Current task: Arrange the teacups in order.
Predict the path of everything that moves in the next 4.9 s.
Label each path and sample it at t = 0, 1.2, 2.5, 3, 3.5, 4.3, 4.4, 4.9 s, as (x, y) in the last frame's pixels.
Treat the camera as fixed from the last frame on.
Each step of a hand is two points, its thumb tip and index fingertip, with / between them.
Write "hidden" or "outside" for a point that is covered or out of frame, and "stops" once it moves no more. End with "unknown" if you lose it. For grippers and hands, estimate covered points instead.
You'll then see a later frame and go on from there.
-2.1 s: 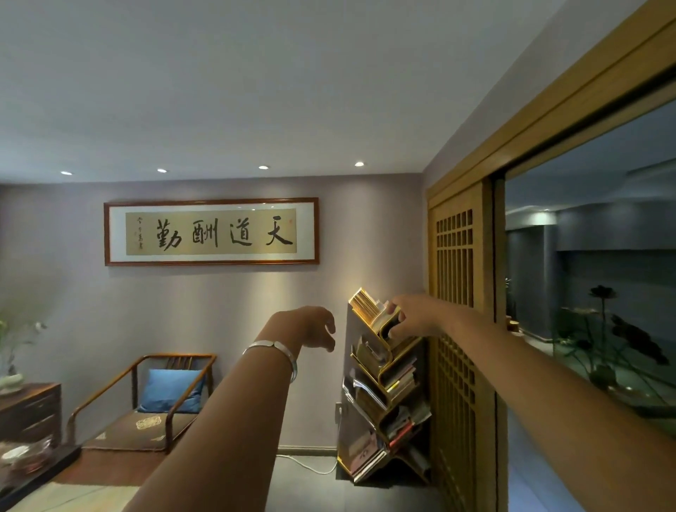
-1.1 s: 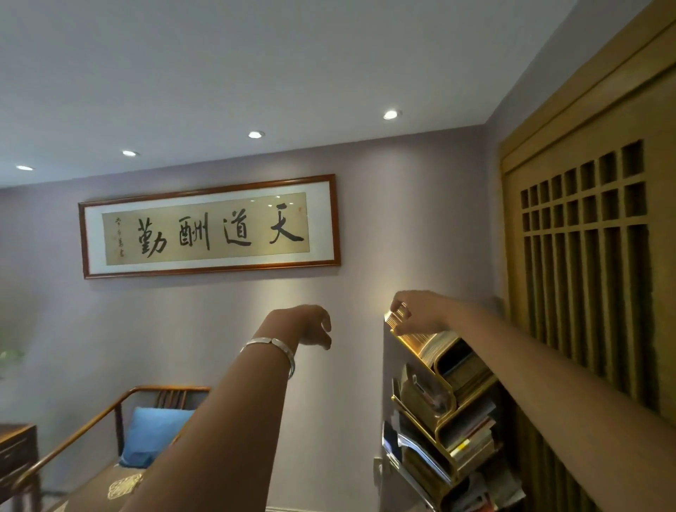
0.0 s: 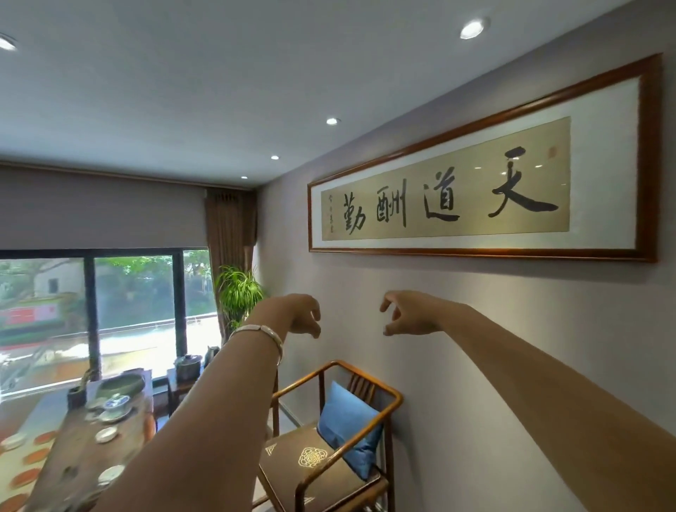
small white teacup: (111, 475) (111, 475) (111, 475) (111, 475) (111, 475) (111, 474) (109, 474) (37, 479)
small white teacup: (107, 434) (107, 434) (107, 434) (107, 434) (107, 434) (106, 432) (105, 433) (49, 454)
left hand: (318, 334)/(317, 318) (213, 300)/(208, 295) (46, 328)/(35, 325) (3, 379)/outside (53, 435)/(31, 442) (122, 466)/(91, 487) (120, 466)/(91, 487) (51, 472)/(22, 489)
right hand: (382, 331)/(381, 310) (250, 291)/(247, 283) (89, 313)/(82, 306) (26, 361)/(8, 360) (55, 410)/(34, 413) (117, 429)/(95, 433) (116, 430)/(97, 434) (63, 452)/(40, 455)

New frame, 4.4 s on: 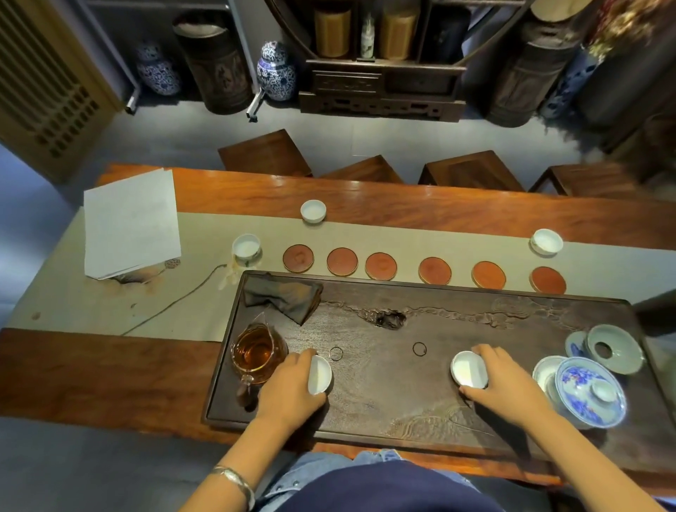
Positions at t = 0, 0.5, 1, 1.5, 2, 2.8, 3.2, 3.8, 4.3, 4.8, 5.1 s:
small white teacup: (316, 374) (316, 272) (294, 245) (299, 249) stops
small white teacup: (469, 369) (403, 282) (345, 247) (338, 254) stops
small white teacup: (246, 248) (246, 248) (246, 248) (246, 248) (246, 248) (248, 246) (263, 230) (385, 232) (386, 257) stops
small white teacup: (313, 211) (313, 211) (313, 211) (313, 211) (313, 211) (313, 212) (340, 206) (437, 241) (438, 262) stops
left hand: (323, 392)/(314, 349) (330, 290)/(316, 264) (306, 256)/(290, 235) (310, 259)/(297, 240) (269, 240)/(247, 222) (262, 253)/(239, 241) (276, 237)/(257, 227) (393, 245)/(379, 227) (394, 270)/(379, 251) (398, 275)/(377, 246) (392, 311)/(361, 287)
right hand: (459, 390)/(471, 353) (394, 301)/(408, 273) (337, 258)/(352, 241) (330, 264)/(343, 245) (316, 238)/(334, 218) (304, 222)/(319, 203) (330, 219)/(348, 201) (422, 244)/(444, 231) (424, 262)/(443, 252) (444, 249)/(471, 237) (515, 243)/(539, 233)

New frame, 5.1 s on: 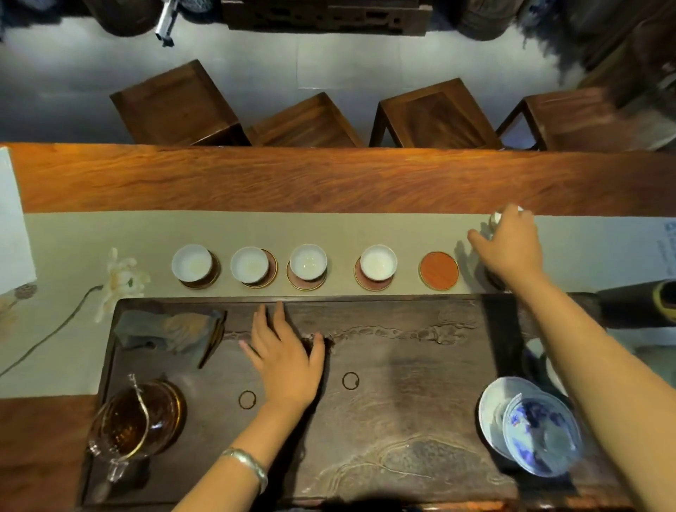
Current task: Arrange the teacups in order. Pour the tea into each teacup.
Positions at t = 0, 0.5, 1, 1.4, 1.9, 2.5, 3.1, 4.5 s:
small white teacup: (504, 221) (507, 218) (469, 242) (444, 267) stops
glass tea pitcher: (137, 420) (137, 420) (137, 420) (137, 420) (137, 420) (137, 420) (137, 421) (124, 344)
left hand: (317, 334)/(278, 306) (321, 338)/(277, 314) (321, 338)/(276, 314) (321, 337)/(277, 313) (322, 339)/(278, 313) (205, 401)/(185, 352) (103, 483)/(92, 476) (82, 371)/(92, 389)
right hand: (470, 231)/(500, 216) (485, 227)/(524, 210) (450, 253)/(474, 227) (428, 283)/(447, 251) (425, 286)/(455, 242) (277, 357)/(290, 312) (140, 465)/(134, 386) (92, 403)/(79, 336)

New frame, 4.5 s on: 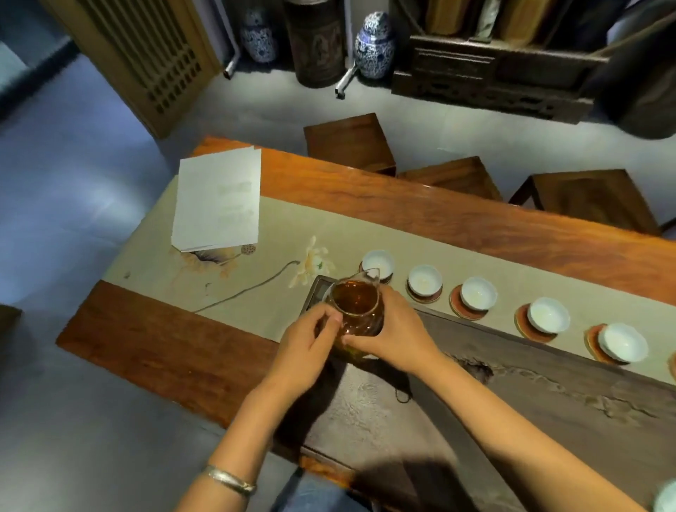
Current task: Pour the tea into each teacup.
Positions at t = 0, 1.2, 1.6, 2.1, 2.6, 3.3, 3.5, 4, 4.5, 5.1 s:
glass tea pitcher: (356, 306) (355, 281) stops
left hand: (337, 314)/(347, 328) (341, 272)/(346, 283) (343, 270)/(347, 280) (340, 268)/(345, 279) (342, 269)/(346, 278) (344, 272)/(348, 277) stops
right hand: (335, 339)/(347, 287) (333, 301)/(353, 268) (334, 298)/(355, 267) (333, 297)/(353, 269) (333, 298)/(355, 273) (334, 292)/(353, 270) (335, 290)/(352, 268) (335, 292)/(355, 271) stops

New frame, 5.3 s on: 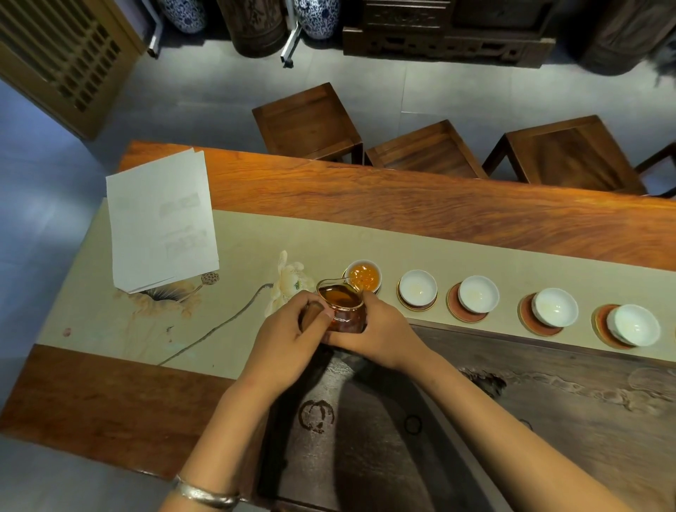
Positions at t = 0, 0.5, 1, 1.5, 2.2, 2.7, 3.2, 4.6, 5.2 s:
glass tea pitcher: (341, 306) (356, 304) (405, 316) (414, 316) (409, 314) (408, 315) stops
left hand: (328, 309)/(331, 313) (345, 316)/(349, 325) (397, 323)/(403, 330) (404, 319)/(410, 325) (402, 310)/(405, 314) (398, 309)/(400, 314) (394, 308)/(397, 313) (393, 302)/(396, 311) (393, 310)/(397, 315)
right hand: (318, 334)/(333, 300) (334, 339)/(350, 290) (381, 348)/(392, 301) (390, 345)/(399, 305) (389, 340)/(400, 302) (387, 341)/(398, 307) (388, 342)/(393, 303) (382, 336)/(396, 302) (383, 342)/(394, 307)

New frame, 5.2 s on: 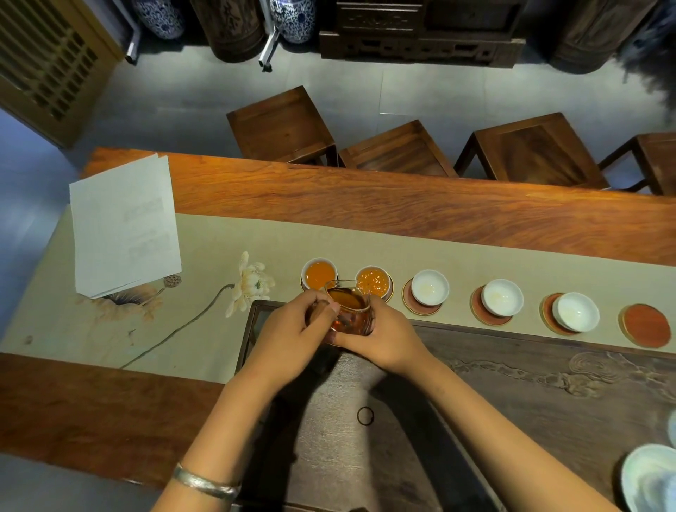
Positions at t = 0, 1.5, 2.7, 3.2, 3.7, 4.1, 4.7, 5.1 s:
glass tea pitcher: (346, 311) (431, 326) (423, 319) stops
left hand: (333, 304)/(338, 309) (419, 320)/(423, 323) (419, 304)/(420, 308) (423, 302)/(420, 311) (423, 300)/(417, 311) (423, 298)/(413, 313) (425, 296)/(416, 312) (424, 303)/(420, 313)
right hand: (324, 335)/(342, 302) (411, 350)/(416, 316) (402, 336)/(408, 308) (407, 336)/(407, 311) (406, 336)/(407, 312) (405, 333)/(410, 314) (409, 332)/(412, 314) (408, 337)/(411, 310)

